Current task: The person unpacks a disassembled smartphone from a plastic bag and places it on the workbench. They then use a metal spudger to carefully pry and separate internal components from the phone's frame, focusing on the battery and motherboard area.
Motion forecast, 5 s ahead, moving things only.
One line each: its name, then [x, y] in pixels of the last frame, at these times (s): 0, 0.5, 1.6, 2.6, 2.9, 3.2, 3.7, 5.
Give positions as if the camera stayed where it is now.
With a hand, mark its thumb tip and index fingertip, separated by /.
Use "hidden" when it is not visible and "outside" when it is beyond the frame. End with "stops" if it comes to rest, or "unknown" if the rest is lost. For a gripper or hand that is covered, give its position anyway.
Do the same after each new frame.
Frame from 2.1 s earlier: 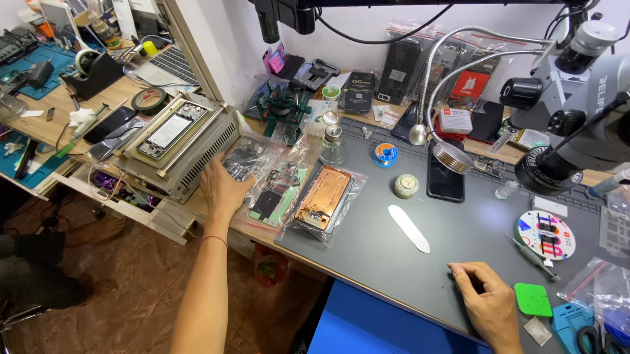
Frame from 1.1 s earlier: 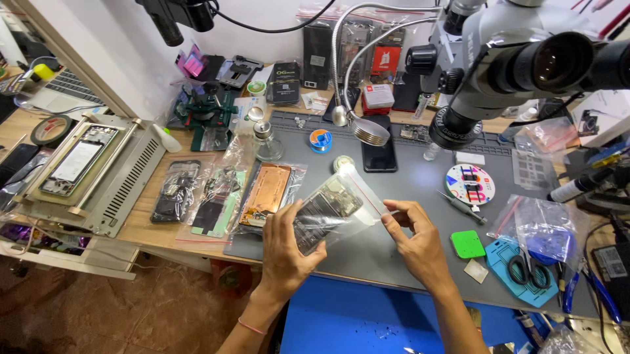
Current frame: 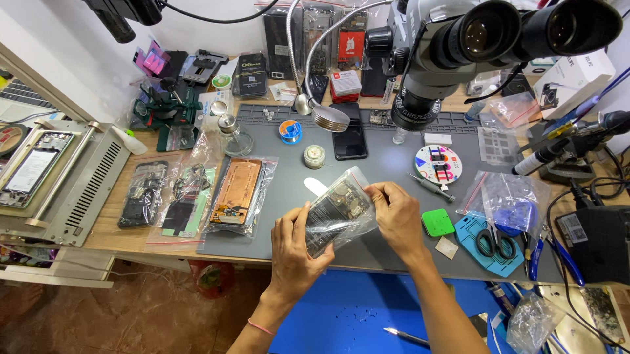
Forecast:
disassembled smartphone with battery: [334, 213] [335, 215] [338, 217] [326, 207] [329, 207] [331, 202] [333, 201] [365, 183]
left hand: [329, 242]/[307, 205] [331, 245]/[309, 206] [330, 244]/[314, 207] [324, 237]/[301, 198] [329, 236]/[308, 197] [329, 229]/[309, 192] stops
right hand: [372, 189]/[367, 194] [364, 187]/[372, 206] [356, 189]/[353, 181] [373, 188]/[360, 192] [363, 193]/[359, 192] [358, 190]/[358, 184] [357, 192]/[358, 191] [405, 169]/[396, 176]

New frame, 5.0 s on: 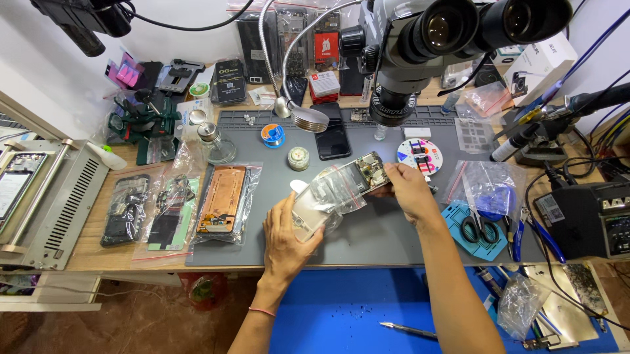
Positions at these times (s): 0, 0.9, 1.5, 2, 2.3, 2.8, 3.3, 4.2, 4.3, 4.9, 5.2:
disassembled smartphone with battery: [349, 181] [402, 163] [358, 198] [297, 208] [285, 202] [284, 204] [285, 201] [285, 201] stops
clear zip bag with pale phone cover: [327, 201] [322, 197] [346, 198] [346, 198] [352, 193] [381, 177] stops
left hand: [322, 229]/[293, 194] [319, 219]/[289, 193] [306, 202]/[319, 195] [290, 212]/[303, 200] [274, 207]/[278, 199] [281, 204]/[281, 193] [284, 205]/[279, 186] [289, 206]/[287, 187] stops
right hand: [387, 164]/[380, 171] [447, 162]/[438, 168] [395, 168]/[388, 177] [340, 178]/[336, 176] [326, 237]/[327, 222] [393, 204]/[391, 199] [360, 235]/[363, 229] [349, 243]/[354, 242] stops

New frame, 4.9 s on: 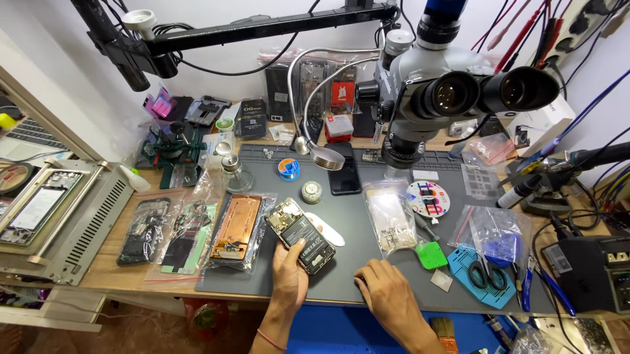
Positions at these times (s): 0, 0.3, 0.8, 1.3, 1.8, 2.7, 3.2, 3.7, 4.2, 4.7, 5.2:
disassembled smartphone with battery: [300, 235] [299, 236] [299, 237] [299, 238] [298, 237] [296, 235] [295, 237] [295, 237] [288, 236] [279, 240] [285, 238]
clear zip bag with pale phone cover: [391, 218] [391, 218] [391, 218] [391, 218] [391, 218] [391, 218] [388, 209] [422, 203] stops
flat oval metal spudger: [326, 230] [326, 230] [326, 230] [326, 230] [326, 230] [326, 230] [326, 230] [326, 230] [326, 230] [316, 222] [358, 221]
left hand: [304, 240]/[300, 222] [303, 241]/[300, 221] [303, 241]/[299, 222] [304, 242]/[298, 226] [303, 241]/[297, 224] [303, 241]/[298, 223] [301, 242]/[297, 226] [299, 242]/[291, 223] [290, 242]/[285, 228] [281, 246]/[280, 224] [284, 245]/[279, 224]
right hand: [356, 280]/[359, 278] [356, 278]/[360, 278] [358, 281]/[363, 280] [359, 279]/[364, 280] [366, 250]/[372, 252] [397, 234]/[422, 233] [403, 227]/[411, 226] [448, 214]/[453, 205] [374, 235]/[372, 232] [311, 225]/[321, 217] [361, 214]/[365, 200]

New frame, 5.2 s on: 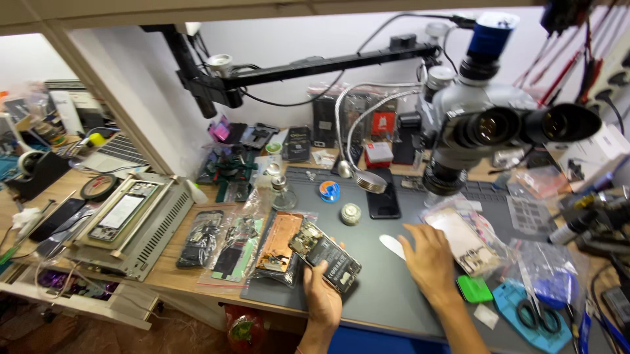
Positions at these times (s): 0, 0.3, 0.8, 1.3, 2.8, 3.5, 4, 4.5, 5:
disassembled smartphone with battery: [326, 257] [352, 273] [390, 271] [381, 279] stops
tiny clear parts bag: [324, 158] [324, 158] [324, 158] [324, 158] [354, 234] [387, 241] [382, 235] [405, 232] [406, 232]
small thin flex cable: hidden hidden hidden hidden hidden hidden [365, 240] [365, 241] [375, 251]
left hand: [326, 262]/[321, 242] [353, 282]/[344, 260] [312, 267]/[308, 253] [313, 170]/[316, 166] [359, 237]/[359, 229] [380, 231]/[382, 226] [366, 243]/[371, 228] [363, 243]/[361, 230] [372, 252]/[370, 241]
right hand: [401, 240]/[406, 227] [362, 302]/[366, 261] [399, 298]/[403, 260] [392, 303]/[394, 267] [392, 290]/[392, 266] [398, 245]/[394, 243] [397, 234]/[394, 229] [414, 227]/[413, 219] [378, 246]/[379, 243]

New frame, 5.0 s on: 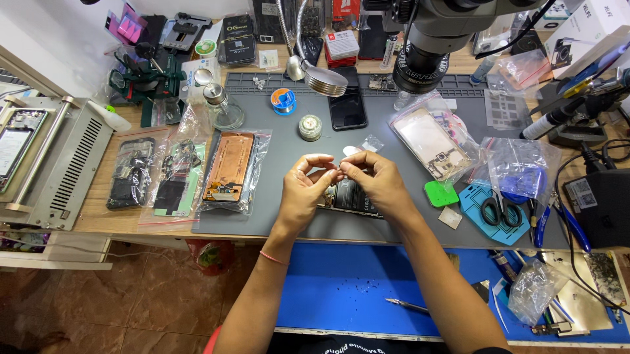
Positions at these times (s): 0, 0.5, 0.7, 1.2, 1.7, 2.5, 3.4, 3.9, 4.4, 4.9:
disassembled smartphone with battery: [348, 197] [348, 197] [348, 197] [348, 197] [348, 197] [346, 194] [346, 184] [330, 174] [335, 180] [337, 178]
small thin flex cable: [338, 168] [339, 166] [338, 168] [344, 167] [346, 172] [360, 162] stops
left hand: [335, 170]/[332, 158] [332, 167]/[337, 160] [334, 167]/[333, 159] [344, 169]/[338, 151] [349, 179]/[335, 144] [301, 171]/[303, 161] [300, 175]/[291, 157] [328, 177]/[332, 166] [335, 182]/[338, 170] [336, 181]/[341, 166]
right hand: [341, 163]/[343, 159] [346, 169]/[346, 164] [343, 179]/[340, 173] [346, 167]/[345, 160] [347, 169]/[345, 165] [358, 210]/[361, 177] [356, 188]/[361, 165] [357, 175]/[360, 165] [342, 160]/[341, 154] [347, 160]/[344, 156]

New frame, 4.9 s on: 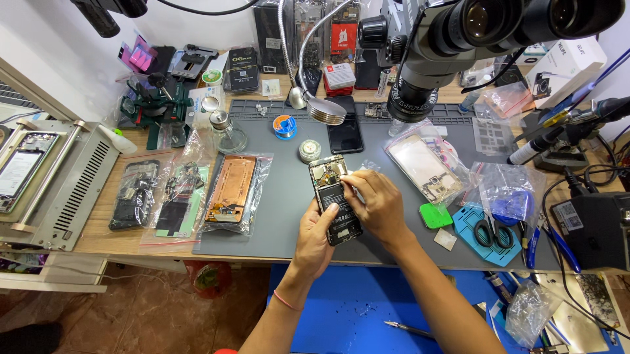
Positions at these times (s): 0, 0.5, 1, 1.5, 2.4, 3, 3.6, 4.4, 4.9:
disassembled smartphone with battery: [336, 200] [337, 200] [338, 200] [337, 200] [312, 197] [313, 196] [315, 194] [327, 193] [327, 193]
small thin flex cable: [357, 184] [357, 184] [357, 184] [357, 184] [357, 184] [357, 184] [362, 180] [328, 189] [327, 195]
left hand: [334, 202]/[339, 188] [337, 202]/[342, 188] [339, 203]/[343, 188] [338, 204]/[343, 190] [312, 201]/[315, 185] [294, 196]/[313, 177] [299, 196]/[305, 175] [313, 201]/[319, 184] [316, 203]/[321, 191]
right hand: [345, 183]/[342, 179] [347, 185]/[343, 180] [349, 185]/[345, 181] [348, 186]/[344, 183] [358, 185]/[358, 181] [357, 192]/[363, 189] [365, 181]/[370, 183] [340, 189]/[335, 183] [345, 187]/[340, 183]

